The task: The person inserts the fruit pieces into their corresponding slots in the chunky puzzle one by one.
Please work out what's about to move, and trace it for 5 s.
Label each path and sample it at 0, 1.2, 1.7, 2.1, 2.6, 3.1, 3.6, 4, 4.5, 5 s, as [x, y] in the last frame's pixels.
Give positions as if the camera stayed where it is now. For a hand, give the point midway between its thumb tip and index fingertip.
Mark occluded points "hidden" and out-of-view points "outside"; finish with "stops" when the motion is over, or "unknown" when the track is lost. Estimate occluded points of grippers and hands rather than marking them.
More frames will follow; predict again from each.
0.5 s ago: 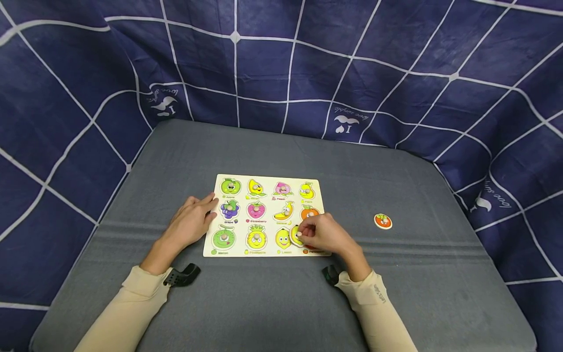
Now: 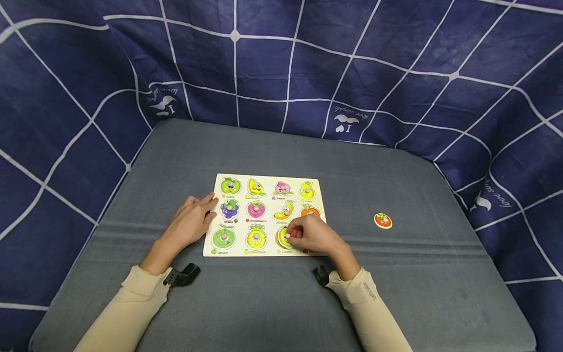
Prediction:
right hand: [286, 241] [283, 242] [285, 241] [301, 236] [322, 231] [337, 227] [352, 224] [365, 224] [377, 222] [384, 220]

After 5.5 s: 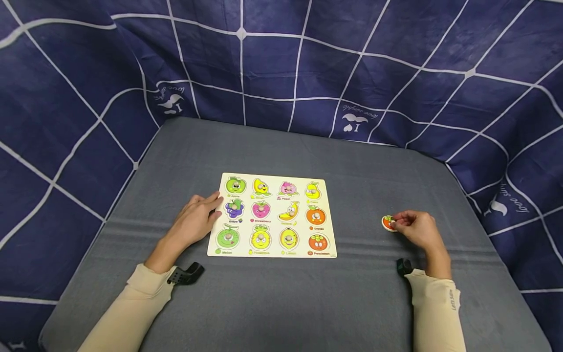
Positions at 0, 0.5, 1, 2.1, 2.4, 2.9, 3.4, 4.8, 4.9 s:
orange persimmon puzzle piece: [390, 223] [389, 223] [390, 224] [380, 227] [375, 228] [367, 229] [355, 233] [329, 240] [327, 240]
right hand: [396, 225] [396, 226] [396, 228] [385, 230] [380, 231] [371, 232] [359, 236] [332, 243] [330, 244]

